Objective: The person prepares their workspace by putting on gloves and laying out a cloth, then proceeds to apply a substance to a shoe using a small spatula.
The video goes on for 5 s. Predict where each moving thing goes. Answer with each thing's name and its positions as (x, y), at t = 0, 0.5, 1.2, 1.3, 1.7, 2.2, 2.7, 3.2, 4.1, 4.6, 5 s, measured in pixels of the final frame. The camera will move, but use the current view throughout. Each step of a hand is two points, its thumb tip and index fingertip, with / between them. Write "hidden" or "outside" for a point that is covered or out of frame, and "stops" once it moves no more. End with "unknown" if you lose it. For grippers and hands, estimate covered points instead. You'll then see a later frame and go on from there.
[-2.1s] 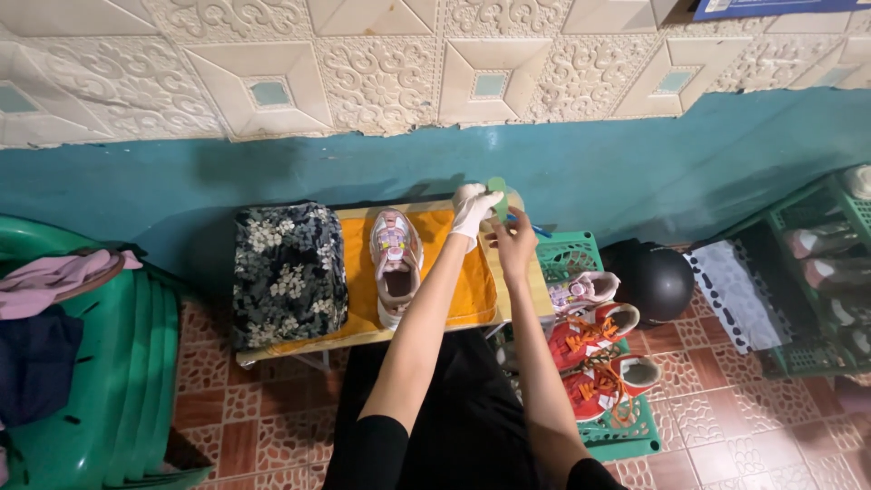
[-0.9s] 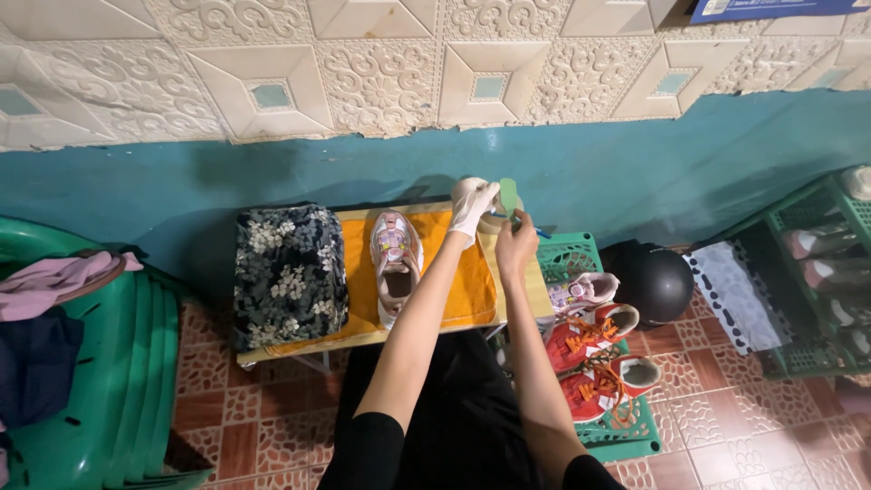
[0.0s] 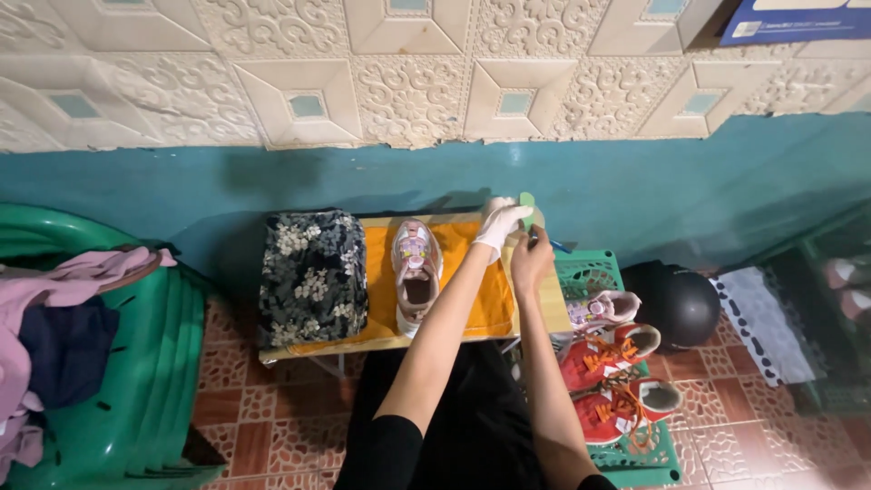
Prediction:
left hand: (543, 205)/(522, 203) (533, 212)/(515, 212) (533, 224)/(522, 227) (533, 225)/(521, 228) (529, 217)/(516, 219) (536, 224)/(522, 225) (534, 221)/(522, 224) (534, 219)/(524, 215) (534, 216)/(525, 215) (539, 210)/(530, 216) (539, 210)/(535, 223)
right hand: (526, 233)/(531, 224) (521, 242)/(525, 235) (520, 246)/(525, 243) (520, 246)/(524, 243) (520, 244)/(524, 240) (521, 245)/(525, 240) (518, 246)/(521, 239) (515, 246)/(519, 241) (519, 246)/(524, 241) (526, 244)/(524, 242) (532, 243)/(519, 249)

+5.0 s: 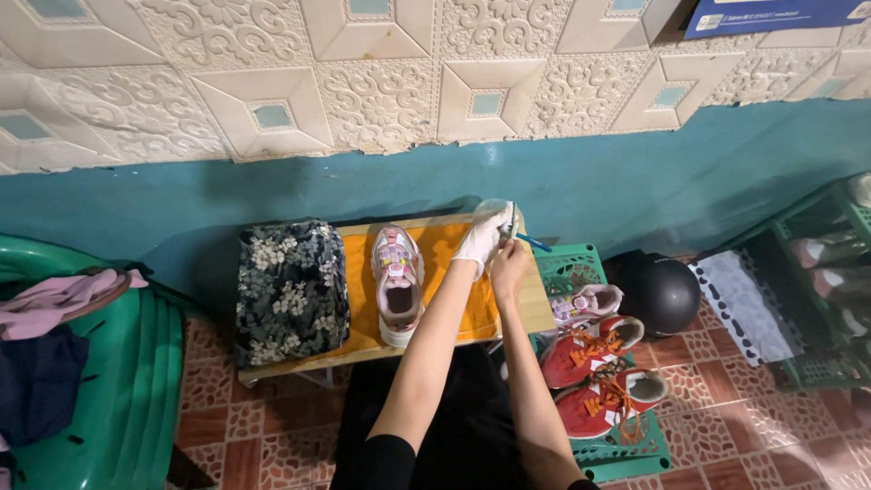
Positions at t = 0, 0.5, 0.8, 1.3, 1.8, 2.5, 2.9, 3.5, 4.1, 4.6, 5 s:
left hand: (517, 207)/(514, 219) (515, 202)/(515, 218) (512, 207)/(512, 227) (514, 204)/(499, 210) (504, 212)/(506, 213) (502, 207)/(502, 213) (515, 199)/(504, 201) (511, 210)/(502, 208) (529, 214)/(510, 216) (523, 218)/(509, 214) (507, 202)/(494, 212)
right hand: (512, 240)/(499, 246) (510, 241)/(496, 249) (513, 240)/(501, 247) (520, 235)/(511, 236) (521, 237)/(512, 237) (521, 237)/(512, 237) (514, 239)/(513, 236) (504, 241)/(508, 236) (509, 240)/(512, 236) (506, 241)/(511, 237) (518, 238)/(522, 236)

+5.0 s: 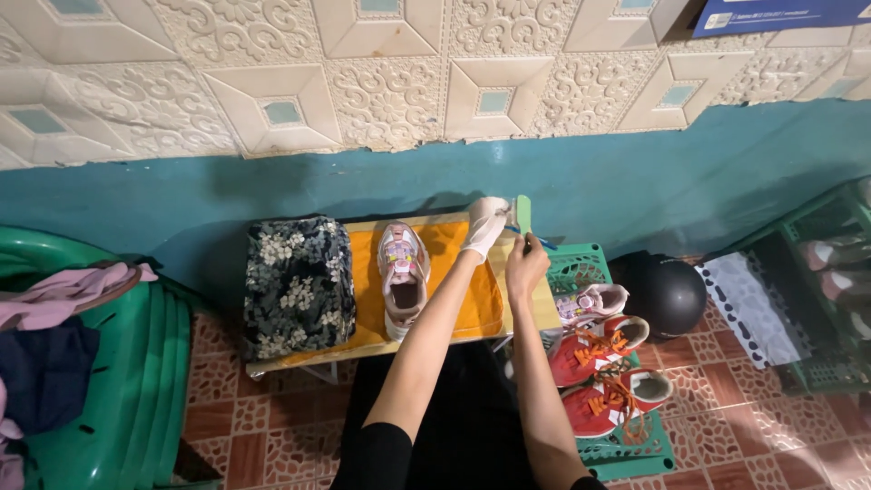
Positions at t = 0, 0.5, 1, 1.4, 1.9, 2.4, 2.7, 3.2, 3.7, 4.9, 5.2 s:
green shoe brush with dark handle: (524, 216) (525, 217) (514, 217) (459, 237) (455, 244) (455, 244) (454, 240) (454, 240) (423, 254) (445, 251) (411, 259)
pink and white sneaker: (403, 278) (403, 278) (403, 278) (416, 269) (424, 276) (422, 270) (421, 268) (424, 260) stops
left hand: (510, 200)/(497, 210) (510, 212)/(512, 211) (499, 217)/(491, 210) (454, 270)/(430, 244) (429, 292)/(417, 247) (405, 278)/(411, 238) (411, 272)/(409, 251) (421, 289)/(405, 238) (429, 285)/(396, 236) (429, 284)/(395, 240) (414, 274)/(391, 239)
right hand: (521, 236)/(525, 233) (523, 236)/(527, 233) (513, 240)/(514, 235) (468, 261)/(461, 254) (466, 267)/(460, 261) (459, 268)/(463, 247) (456, 267)/(462, 245) (457, 264)/(464, 244) (430, 281)/(435, 267) (445, 277)/(451, 264) (419, 285)/(423, 270)

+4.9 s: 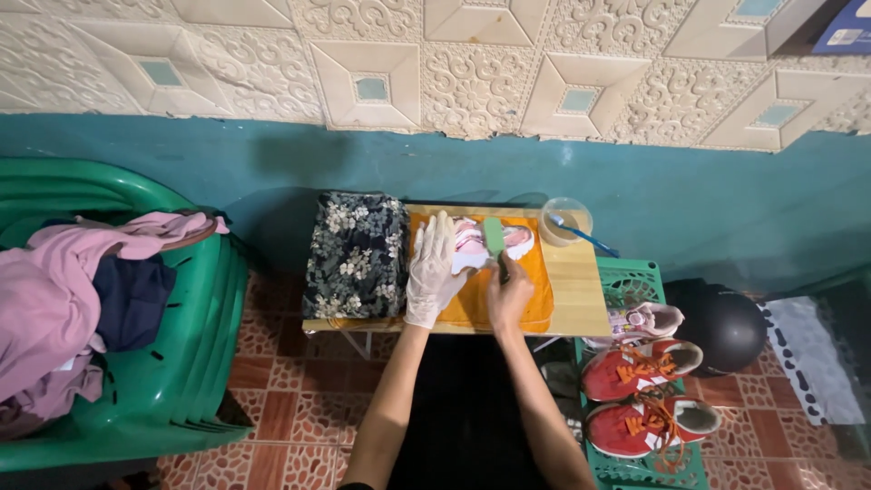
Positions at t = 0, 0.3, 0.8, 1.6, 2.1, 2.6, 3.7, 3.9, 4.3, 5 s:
green shoe brush with dark handle: (495, 240) (462, 242) (464, 243) (475, 236) (471, 239) (471, 239) (475, 238) (477, 238) (481, 237) (471, 242)
left hand: (475, 270)/(451, 221) (461, 259)/(446, 220) (465, 261)/(445, 219) (476, 269)/(448, 218) (474, 269)/(448, 219) (469, 268)/(447, 221) (473, 270)/(448, 221) (474, 269)/(448, 221) (475, 267)/(448, 221) (467, 266)/(447, 223)
right hand: (492, 265)/(499, 253) (467, 269)/(472, 254) (468, 269)/(473, 254) (479, 262)/(484, 248) (475, 265)/(481, 250) (474, 264)/(480, 249) (479, 264)/(484, 250) (481, 264)/(486, 249) (483, 263)/(489, 249) (476, 268)/(482, 254)

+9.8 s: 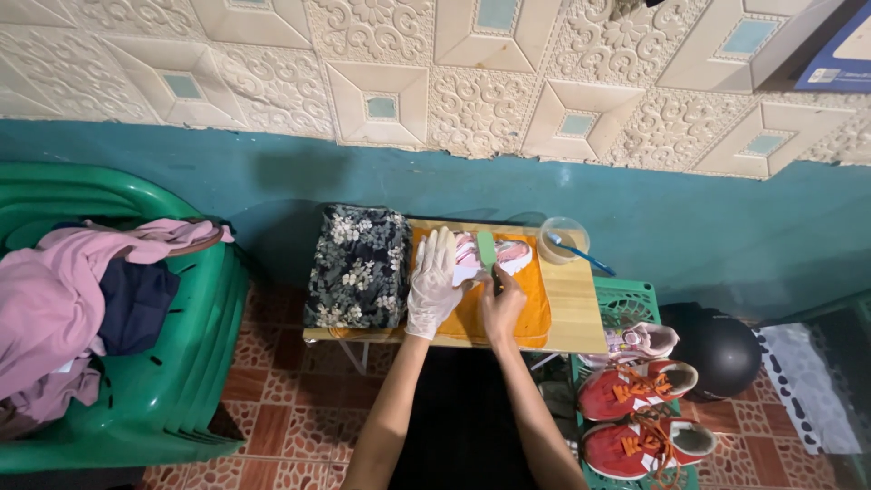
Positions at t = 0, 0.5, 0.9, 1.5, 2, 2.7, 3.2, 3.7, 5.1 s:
green shoe brush with dark handle: (487, 252) (480, 253) (486, 253) (473, 255) (467, 258) (477, 252) (460, 250) (474, 252) (496, 250)
left hand: (476, 282)/(452, 235) (476, 282)/(451, 237) (475, 281)/(453, 236) (471, 285)/(452, 237) (466, 271)/(452, 236) (469, 276)/(452, 237) (453, 259)/(448, 228) (473, 279)/(449, 230) (472, 279)/(451, 233)
right hand: (487, 279)/(494, 265) (482, 281)/(488, 267) (486, 278)/(494, 266) (477, 281)/(484, 268) (472, 283)/(478, 270) (478, 273)/(484, 261) (462, 277)/(468, 272) (474, 275)/(479, 275) (495, 274)/(499, 271)

